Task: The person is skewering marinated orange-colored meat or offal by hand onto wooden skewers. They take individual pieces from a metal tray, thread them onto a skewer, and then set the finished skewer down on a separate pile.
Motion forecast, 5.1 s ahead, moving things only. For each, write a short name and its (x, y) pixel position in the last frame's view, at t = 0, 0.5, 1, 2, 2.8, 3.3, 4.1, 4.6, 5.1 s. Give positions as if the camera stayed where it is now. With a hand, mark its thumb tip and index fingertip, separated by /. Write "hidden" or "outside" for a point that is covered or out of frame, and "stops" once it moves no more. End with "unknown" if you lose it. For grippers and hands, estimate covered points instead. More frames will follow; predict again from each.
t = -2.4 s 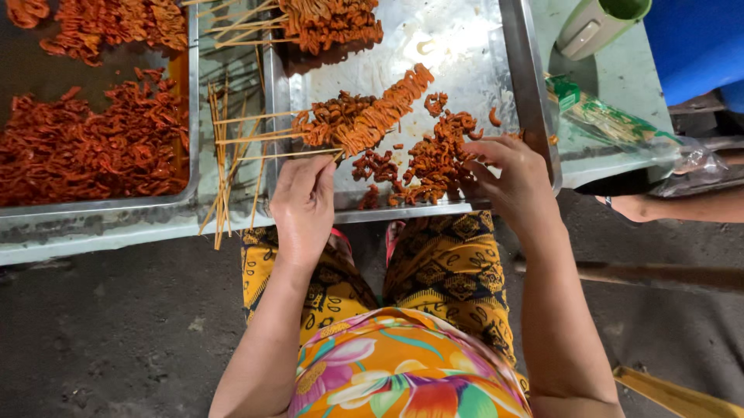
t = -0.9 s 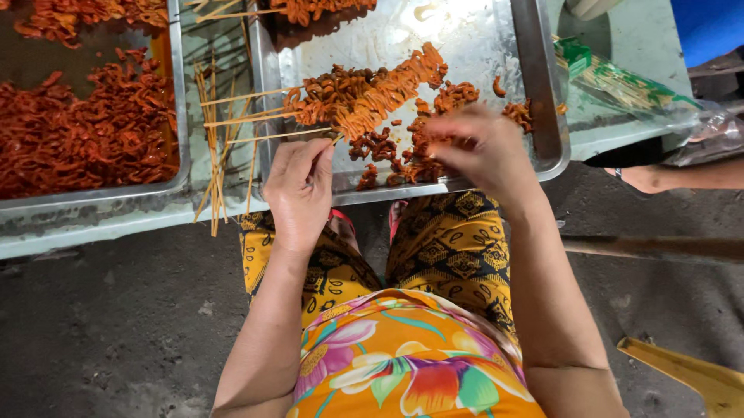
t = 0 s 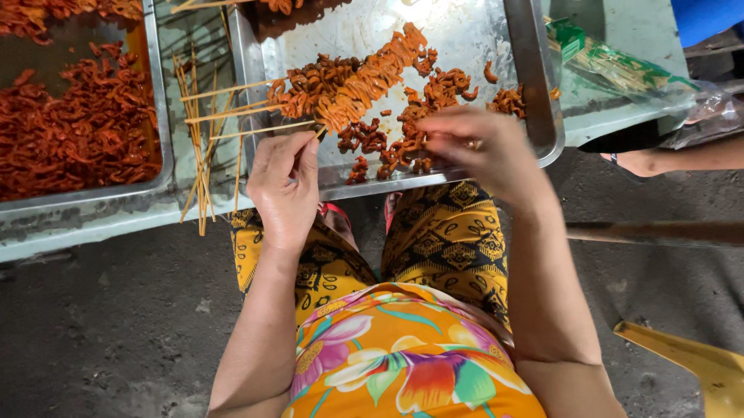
wooden skewer of orange offal: (369, 81) (368, 84) (369, 88) (374, 93) (375, 94) (376, 95) (382, 102) (398, 116) (398, 115)
small orange offal piece: hidden hidden hidden (456, 91) (447, 109) (449, 101) (470, 88) (467, 82) (461, 83)
left hand: (313, 141)/(308, 133) (313, 145)/(307, 136) (314, 147)/(309, 140) (314, 147)/(308, 138) (317, 146)/(311, 137) (316, 145)/(311, 136) (319, 149)/(315, 141) (330, 157)/(329, 147) (329, 155)/(326, 147)
right hand: (432, 148)/(424, 125) (414, 172)/(399, 154) (467, 69)/(461, 58) (464, 93)/(466, 81) (460, 104)/(458, 81) (460, 108)/(465, 84) (478, 89)/(480, 77) (479, 80)/(479, 69) (471, 84)/(474, 71)

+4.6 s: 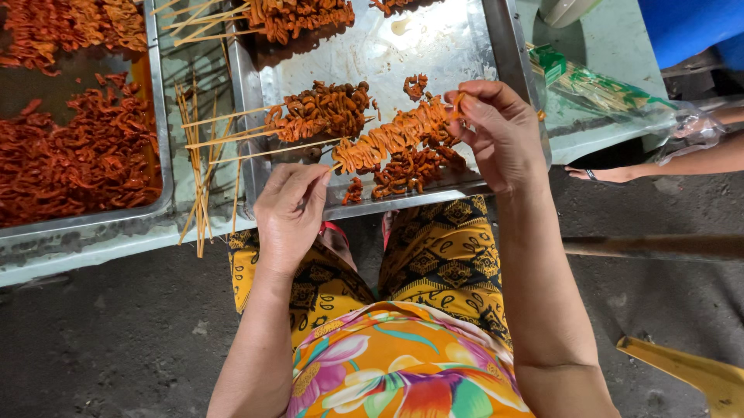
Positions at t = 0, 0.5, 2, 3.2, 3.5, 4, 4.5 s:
wooden skewer of orange offal: (392, 136) (392, 135) (390, 134) (389, 140) (388, 141) (388, 135) (391, 121)
right hand: (469, 100)/(469, 90) (461, 104)/(464, 91) (462, 103)/(459, 93) (452, 111)/(453, 105) (449, 113)/(447, 108) (428, 120)/(437, 99) (437, 117)/(446, 79)

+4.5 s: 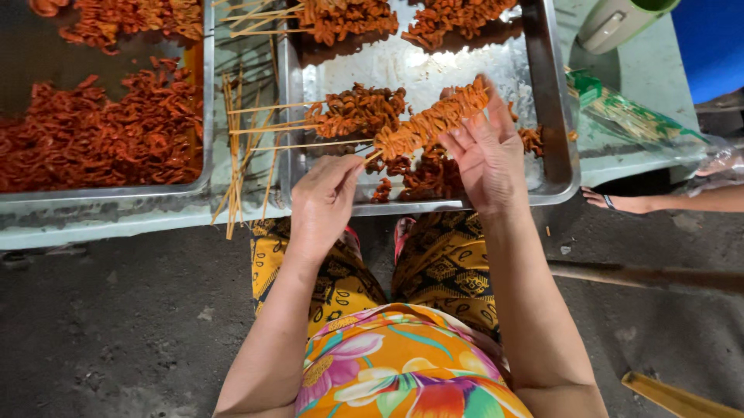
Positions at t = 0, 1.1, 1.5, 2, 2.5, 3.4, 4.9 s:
wooden skewer of orange offal: (429, 122) (409, 107) (401, 104) (396, 94) (398, 96) (401, 98) (402, 112)
left hand: (359, 166)/(357, 157) (340, 153)/(336, 142) (332, 153)/(330, 144) stops
right hand: (474, 123)/(485, 87) (442, 165)/(448, 138) (536, 124)/(532, 115) (437, 154)/(441, 144) (462, 138)/(460, 129) (482, 121)/(476, 119) (434, 172)/(432, 162)

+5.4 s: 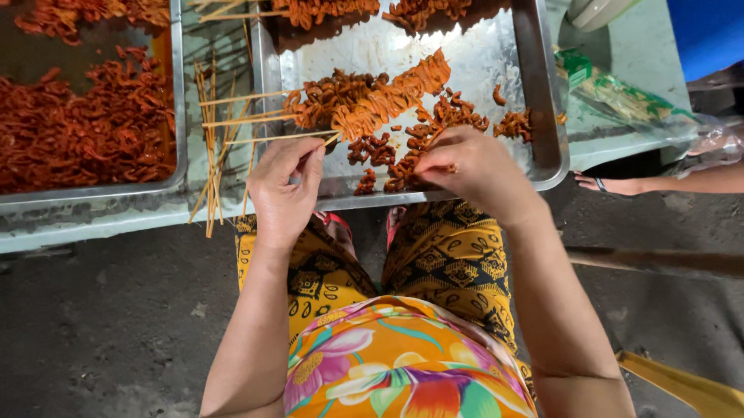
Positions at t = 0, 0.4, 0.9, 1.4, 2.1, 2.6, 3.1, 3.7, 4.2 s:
wooden skewer of orange offal: (389, 99) (391, 100) (387, 101) (386, 102) (388, 102) (400, 121) (400, 115) stops
small orange offal piece: hidden (443, 124) (457, 121) (453, 123) (463, 111) (466, 95) hidden hidden hidden
left hand: (319, 149)/(318, 140) (317, 149)/(315, 141) (315, 151)/(314, 142) (317, 150)/(315, 142) (317, 149)/(315, 141) (326, 158)/(323, 148) (323, 153)/(322, 144) (324, 154)/(323, 143) (331, 157)/(329, 145)
right hand: (422, 177)/(419, 167) (447, 126)/(444, 115) (467, 122)/(454, 118) (460, 122)/(459, 114) (475, 108)/(469, 94) (481, 95)/(482, 88) (479, 95)/(478, 83) (476, 90)/(475, 79) (465, 89)/(467, 82)

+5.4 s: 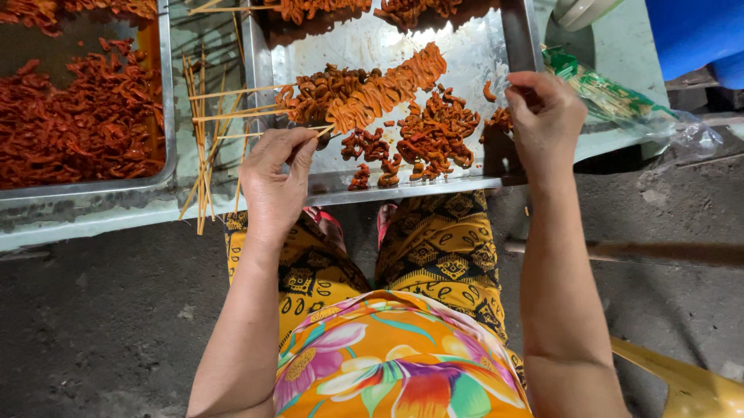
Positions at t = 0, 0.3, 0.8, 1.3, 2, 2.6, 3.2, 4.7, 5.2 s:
right hand: (510, 94)/(513, 80) (488, 100)/(499, 92) (476, 100)/(482, 99) (443, 149)/(443, 139) (489, 116)/(491, 92) (483, 117)/(488, 111) (448, 136)/(447, 124) (465, 112)/(461, 105) (465, 115)/(465, 102)

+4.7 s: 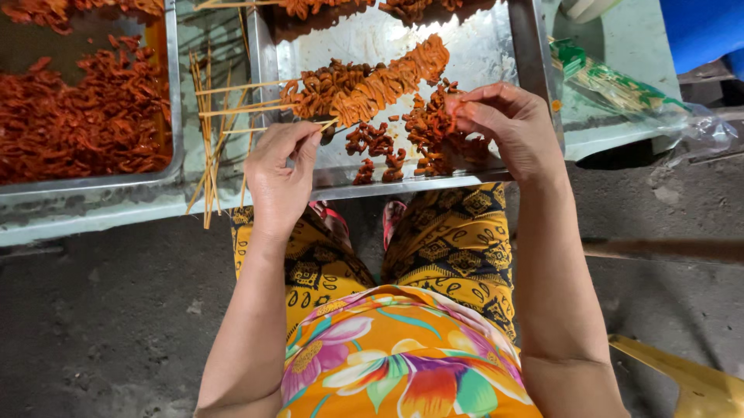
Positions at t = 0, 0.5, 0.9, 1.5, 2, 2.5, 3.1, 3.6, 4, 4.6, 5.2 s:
right hand: (471, 106)/(467, 98) (471, 108)/(471, 96) (444, 130)/(444, 118) (396, 159)/(385, 153) (418, 145)/(416, 135) (408, 147)/(399, 134) (447, 124)/(440, 108) (440, 157)/(435, 142) (428, 154)/(420, 145) (471, 132)/(469, 118) (450, 126)/(462, 113)

